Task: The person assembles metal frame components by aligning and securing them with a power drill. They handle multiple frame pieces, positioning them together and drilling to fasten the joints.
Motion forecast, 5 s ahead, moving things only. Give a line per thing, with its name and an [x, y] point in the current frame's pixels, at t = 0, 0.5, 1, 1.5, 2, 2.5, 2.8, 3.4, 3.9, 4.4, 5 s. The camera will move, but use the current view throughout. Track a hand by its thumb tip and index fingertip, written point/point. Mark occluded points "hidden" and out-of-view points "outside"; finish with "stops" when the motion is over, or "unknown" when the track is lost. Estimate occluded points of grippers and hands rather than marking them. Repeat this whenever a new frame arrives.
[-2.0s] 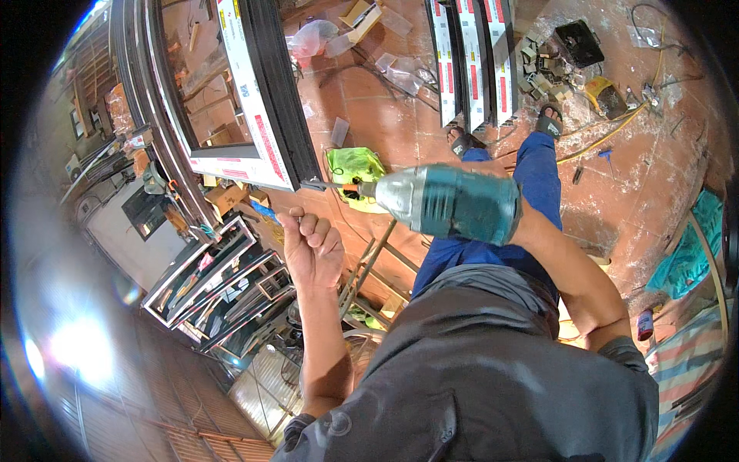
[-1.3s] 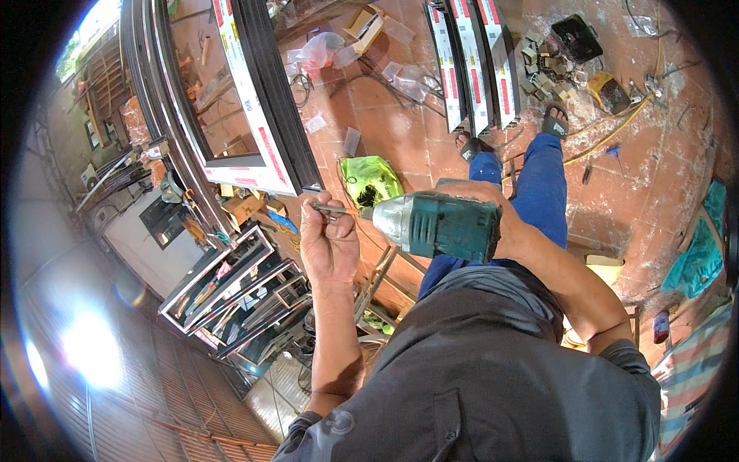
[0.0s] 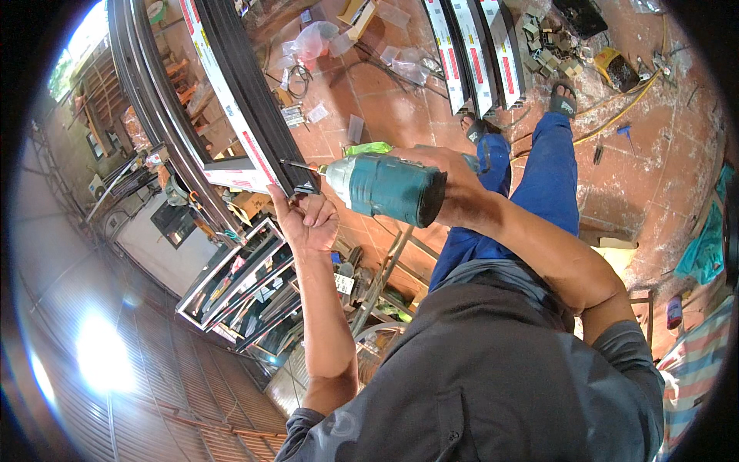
teal cordless drill: [387, 188] [350, 125] [368, 174] [365, 168] [367, 160] [368, 164] [443, 115] [490, 245] [387, 244] [341, 227] [344, 223]
black aluminium window frame with white tape: [237, 106] [236, 109] [236, 110] [236, 110] [237, 111] [240, 117] [248, 118] [271, 161] [257, 65] [247, 69] [252, 60]
left hand: [262, 187]/[300, 174] [267, 186]/[302, 166] [270, 186]/[303, 167] [269, 186]/[301, 167] [268, 187]/[303, 165] [271, 184]/[304, 166] [286, 187]/[316, 177] [380, 188]/[392, 192] [301, 169]/[290, 149] [306, 158]/[286, 142] [304, 156]/[277, 139]
right hand: [390, 205]/[380, 168] [382, 162]/[362, 128] [385, 187]/[382, 165] [383, 179]/[373, 155] [382, 175]/[371, 152] [380, 175]/[363, 152] [440, 123]/[420, 103] [451, 229]/[466, 214] [370, 242]/[381, 225] [323, 227]/[340, 219] [323, 229]/[343, 210]

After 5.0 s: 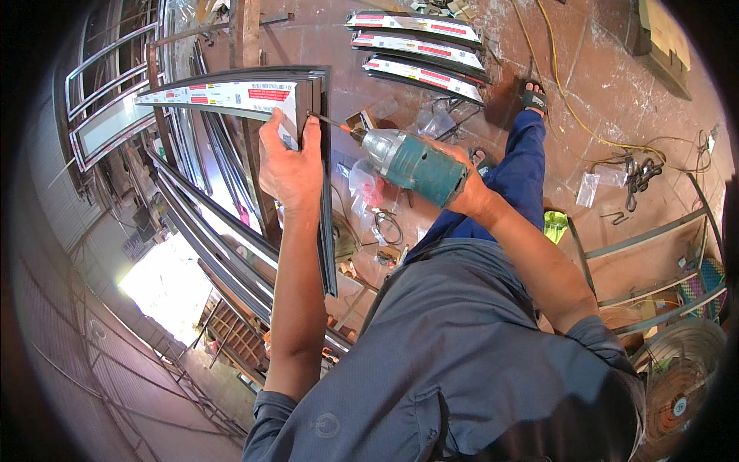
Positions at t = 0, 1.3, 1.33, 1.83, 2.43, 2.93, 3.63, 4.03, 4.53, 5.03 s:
teal cordless drill: [418, 166] [402, 169] [403, 169] [426, 162] [421, 228] [362, 291] [382, 333] [399, 315] [394, 317] [382, 307]
black aluminium window frame with white tape: [242, 95] [247, 106] [247, 106] [247, 96] [279, 247] stops
left hand: [313, 121]/[278, 115] [305, 130]/[273, 118] [305, 131]/[273, 119] [315, 127]/[274, 113] [356, 216]/[326, 191] [354, 294]/[312, 300] [375, 328]/[369, 318] [399, 312]/[387, 303] [393, 316]/[385, 305] [383, 309]/[380, 299]
right hand: [405, 198]/[400, 151] [403, 182]/[398, 153] [404, 183]/[399, 154] [429, 177]/[416, 141] [375, 195]/[376, 203] [355, 281]/[359, 283] [306, 284]/[311, 283] [309, 290]/[316, 292] [311, 292]/[320, 288] [332, 273]/[295, 274]

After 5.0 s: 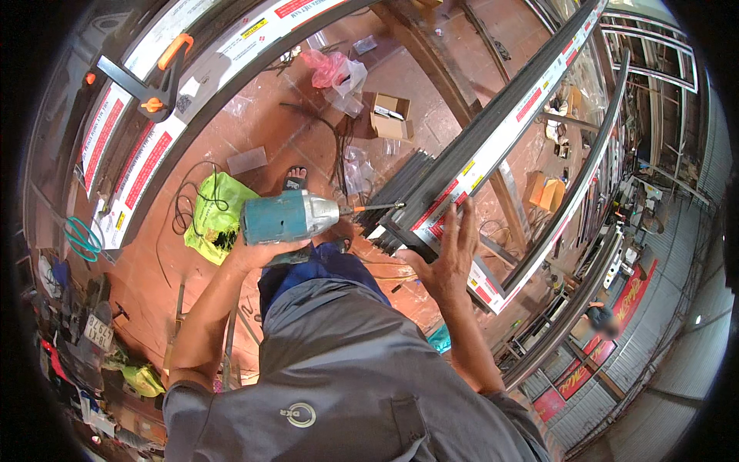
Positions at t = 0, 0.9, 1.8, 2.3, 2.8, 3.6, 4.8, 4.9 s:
teal cordless drill: [286, 217] [373, 121] [359, 147] [348, 163] [331, 200] [311, 193] [380, 160] [346, 208]
black aluminium window frame with white tape: [479, 171] [485, 171] [479, 179] [480, 175] [477, 155] [484, 146] [476, 164] [475, 159]
left hand: [304, 246]/[301, 216] [357, 154]/[345, 148] [343, 186]/[360, 159] [338, 197]/[349, 171] [332, 234]/[336, 197] [312, 228]/[318, 193] [371, 184]/[368, 175] [349, 214]/[351, 203]
right hand: [413, 242]/[455, 205] [408, 243]/[468, 212] [416, 249]/[464, 215] [414, 247]/[465, 216] [421, 222]/[425, 201] [439, 208]/[439, 202] [420, 263]/[454, 222] [419, 261]/[453, 219]

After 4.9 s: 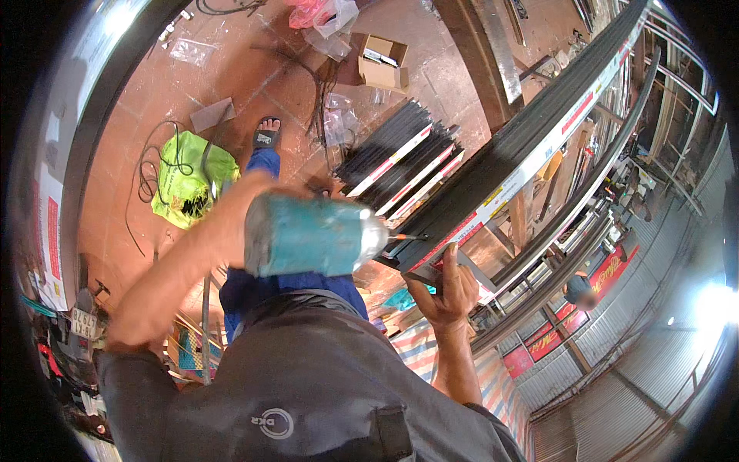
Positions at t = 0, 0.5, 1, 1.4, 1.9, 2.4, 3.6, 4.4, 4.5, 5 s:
teal cordless drill: [312, 236] [308, 210] [243, 172] [279, 264] [282, 271] [273, 227] [356, 136] [331, 157] [336, 156] [337, 146]
black aluminium window frame with white tape: [502, 179] [501, 192] [530, 199] [530, 199] [530, 199] [506, 190] [500, 187] [500, 178] [500, 176] [506, 181]
left hand: [316, 250]/[320, 225] [307, 256]/[309, 197] [260, 228]/[258, 166] [260, 268]/[303, 238] [249, 252]/[296, 245] [271, 242]/[281, 209] [318, 204]/[345, 137] [310, 229]/[330, 158] [315, 230]/[338, 162] [330, 207]/[314, 189]
right hand: [405, 275]/[454, 240] [402, 274]/[450, 241] [470, 275]/[460, 254] [466, 248]/[450, 245] [455, 247]/[435, 245] [401, 277]/[465, 236] [395, 262]/[469, 236] [396, 267]/[472, 235] [394, 267]/[470, 235] [395, 260]/[469, 231]

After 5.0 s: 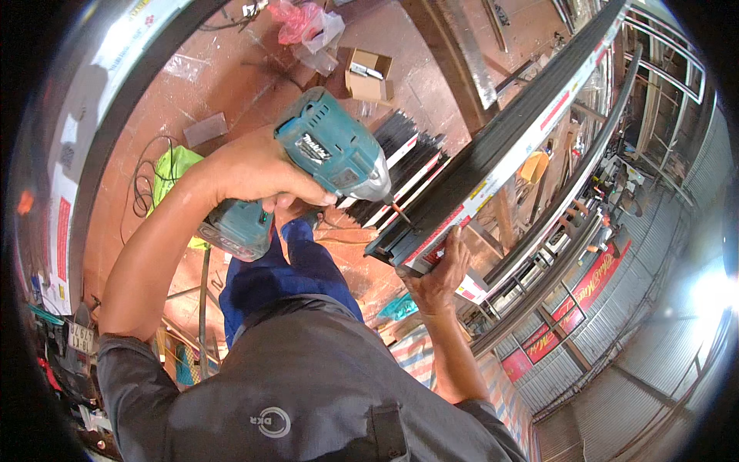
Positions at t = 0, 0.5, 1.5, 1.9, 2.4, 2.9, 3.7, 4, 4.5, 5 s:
teal cordless drill: [330, 150] [263, 177] [314, 281] [326, 274] [340, 266] [328, 279] [350, 250] [341, 253] [268, 306] [289, 319]
black aluminium window frame with white tape: [485, 173] [491, 175] [451, 286] [449, 281] [446, 280] [443, 282] [444, 274] [448, 273] stops
left hand: [326, 205]/[311, 191] [292, 206]/[275, 169] [341, 279]/[332, 270] [354, 276]/[346, 269] [364, 274]/[357, 260] [327, 279]/[327, 264] [365, 260]/[360, 244] [363, 268]/[365, 260] [295, 298]/[289, 279] [321, 314]/[311, 293]
right hand: [389, 260]/[456, 226] [392, 254]/[452, 217] [392, 218]/[405, 200] [392, 209]/[404, 187] [397, 207]/[412, 191] [397, 208]/[423, 201] [400, 208]/[424, 202] [409, 200]/[423, 188] [553, 450]/[566, 442] [550, 413]/[574, 404]

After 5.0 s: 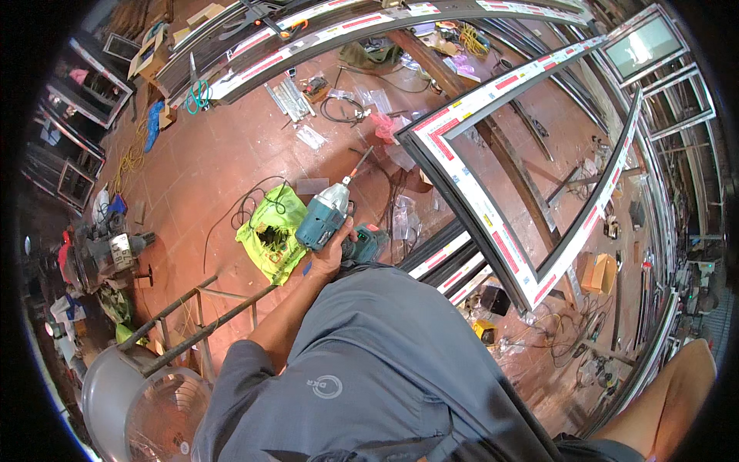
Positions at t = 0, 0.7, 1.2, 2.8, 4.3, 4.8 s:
teal cordless drill: [323, 218] [315, 152] [329, 131] [444, 377] [403, 335] [382, 322]
black aluminium window frame with white tape: [473, 206] [473, 206] [473, 206] [464, 217] [469, 97] [495, 95]
left hand: [351, 219]/[350, 210] [336, 157]/[341, 153] [344, 138]/[350, 140] [407, 130]/[402, 133] [390, 57]/[357, 57] [400, 56]/[380, 46]
right hand: [582, 140]/[584, 105] [600, 174]/[627, 142] [633, 242]/[684, 222] [424, 362]/[434, 365] [411, 340]/[410, 340] [390, 332]/[388, 325]

